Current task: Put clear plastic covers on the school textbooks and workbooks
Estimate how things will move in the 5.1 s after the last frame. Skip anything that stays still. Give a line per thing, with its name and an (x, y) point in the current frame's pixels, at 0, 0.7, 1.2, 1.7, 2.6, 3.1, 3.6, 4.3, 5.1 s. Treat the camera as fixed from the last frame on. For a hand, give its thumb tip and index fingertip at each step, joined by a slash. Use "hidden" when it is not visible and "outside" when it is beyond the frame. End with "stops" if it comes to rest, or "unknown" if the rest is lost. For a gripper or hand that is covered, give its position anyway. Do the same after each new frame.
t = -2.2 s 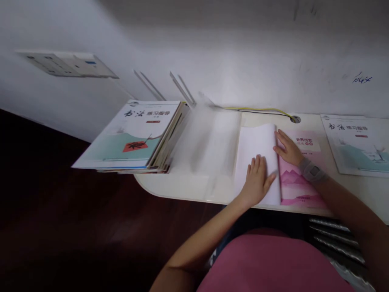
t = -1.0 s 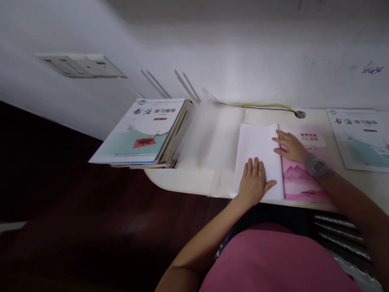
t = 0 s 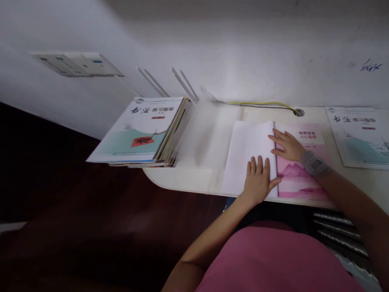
pink history textbook in clear cover: (276, 160) (274, 160) (274, 160) (274, 160) (274, 161) (272, 160) (273, 160) (272, 162) (299, 160)
left hand: (279, 181)/(268, 159) (271, 178)/(259, 158) (281, 180)/(268, 159) (282, 184)/(268, 162) (249, 174)/(233, 158) (239, 182)/(223, 166) (233, 181)/(221, 167) (212, 169)/(216, 152) (312, 160)/(300, 138)
right hand: (272, 151)/(268, 137) (270, 154)/(267, 138) (270, 155)/(267, 137) (269, 153)/(266, 139) (253, 148)/(256, 132) (221, 178)/(212, 161) (222, 133)/(218, 125) (237, 116)/(232, 119) (327, 141)/(326, 133)

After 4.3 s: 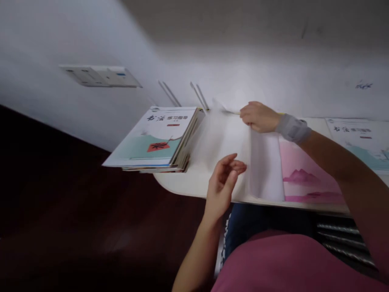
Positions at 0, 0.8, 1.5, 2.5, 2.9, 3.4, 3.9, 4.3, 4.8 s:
pink history textbook in clear cover: (282, 166) (306, 165) (306, 167) (306, 162) (310, 169) (312, 169) (323, 158) (371, 147) (366, 145)
left hand: (234, 169)/(235, 155) (318, 165)/(305, 145) (314, 171)/(305, 154) (332, 223)/(338, 200) (298, 174)/(296, 161) (291, 169)/(285, 161) (308, 175)/(299, 163) (356, 161)/(351, 151) (347, 156)/(347, 162)
right hand: (250, 124)/(244, 127) (330, 147)/(328, 140) (324, 152)/(320, 151) (305, 148)/(305, 138) (331, 198)/(331, 181) (328, 200)/(332, 182) (359, 182)/(360, 169) outside/(381, 167) (380, 164)/(377, 165)

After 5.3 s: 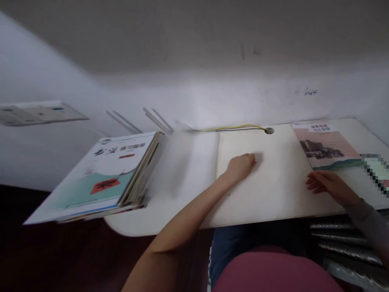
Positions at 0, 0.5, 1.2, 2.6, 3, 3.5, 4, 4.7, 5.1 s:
white and teal calligraphy workbook with red picture: (105, 172) (105, 172) (105, 172) (104, 174) (102, 173) (164, 165) (227, 156) (273, 163) (267, 161)
clear plastic book cover: (191, 170) (190, 169) (184, 162) (167, 182) (167, 182) (167, 182) (167, 182) (167, 182) (181, 174)
left hand: (255, 163)/(253, 164) (207, 176)/(204, 175) (204, 169)/(202, 157) (80, 194)/(50, 207) (53, 190)/(27, 212) unknown
right hand: (312, 174)/(307, 179) (253, 183)/(249, 172) (225, 198)/(231, 168) (280, 199)/(276, 188) (280, 200)/(277, 189) (279, 199)/(276, 189) (250, 213)/(251, 189) (282, 186)/(281, 182) (276, 186)/(275, 177)

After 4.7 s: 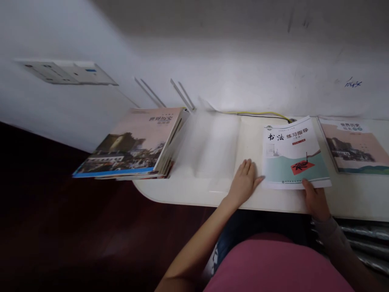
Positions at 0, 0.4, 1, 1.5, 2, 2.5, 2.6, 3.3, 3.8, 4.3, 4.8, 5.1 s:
white and teal calligraphy workbook with red picture: (295, 156) (289, 153) (225, 159) (232, 159) (232, 160) (238, 151) (242, 151) (241, 155) (245, 152) (256, 148) (262, 154) (262, 154)
clear plastic book cover: (216, 152) (216, 150) (202, 152) (200, 151) (202, 149) (241, 146) stops
left hand: (262, 177)/(254, 163) (222, 163)/(215, 153) (216, 168)/(215, 155) (206, 166)/(211, 156) (207, 166)/(212, 156) (219, 171)/(224, 158) (234, 177)/(239, 163) (211, 169)/(206, 156) (238, 169)/(230, 148) (258, 172)/(253, 149) (286, 187)/(283, 168) (287, 189)/(286, 171)
right hand: (303, 180)/(300, 176) (299, 178)/(297, 170) (215, 180)/(210, 167) (213, 195)/(212, 173) (221, 185)/(220, 183) (239, 164)/(245, 171) (240, 162)/(241, 174) (226, 187)/(225, 180) (248, 167)/(250, 174) (243, 170)/(247, 183) (301, 191)/(299, 175) (294, 202)/(295, 181)

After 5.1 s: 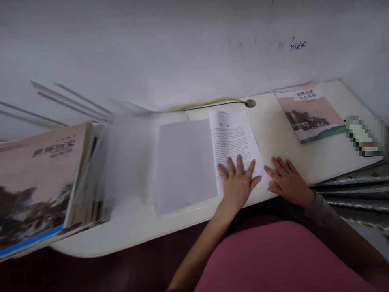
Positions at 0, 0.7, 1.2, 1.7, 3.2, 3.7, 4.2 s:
left hand: (258, 179)/(253, 161) (266, 175)/(258, 159) (266, 184)/(260, 167) (256, 151)/(259, 142) (256, 135)/(257, 121) (261, 184)/(255, 161) (265, 181)/(259, 159)
right hand: (267, 189)/(265, 168) (268, 189)/(267, 165) (267, 189)/(266, 166) (267, 188)/(265, 168) (268, 187)/(265, 168) (274, 171)/(272, 151) (274, 172)/(273, 151)

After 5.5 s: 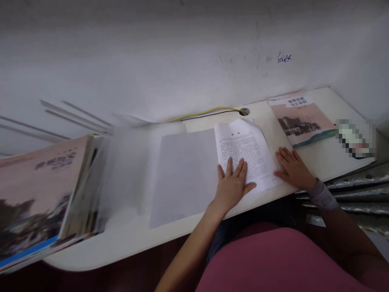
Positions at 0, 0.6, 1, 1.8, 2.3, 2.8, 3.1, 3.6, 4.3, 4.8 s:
white and teal calligraphy workbook with red picture: (217, 166) (219, 166) (222, 165) (222, 166) (224, 164) (225, 164) (226, 163) stops
clear plastic book cover: (169, 172) (169, 172) (169, 172) (155, 172) (158, 169) stops
left hand: (255, 185)/(247, 164) (254, 185)/(250, 165) (258, 186)/(254, 164) (172, 187)/(161, 175) (175, 188)/(160, 175) (174, 188)/(161, 176) (174, 187)/(163, 176) stops
right hand: (274, 172)/(276, 154) (274, 172)/(276, 154) (275, 172)/(275, 153) (234, 189)/(233, 168) (236, 189)/(237, 167) (239, 188)/(239, 167) (240, 187)/(240, 167) (239, 188)/(239, 167) (228, 199)/(228, 176) unknown

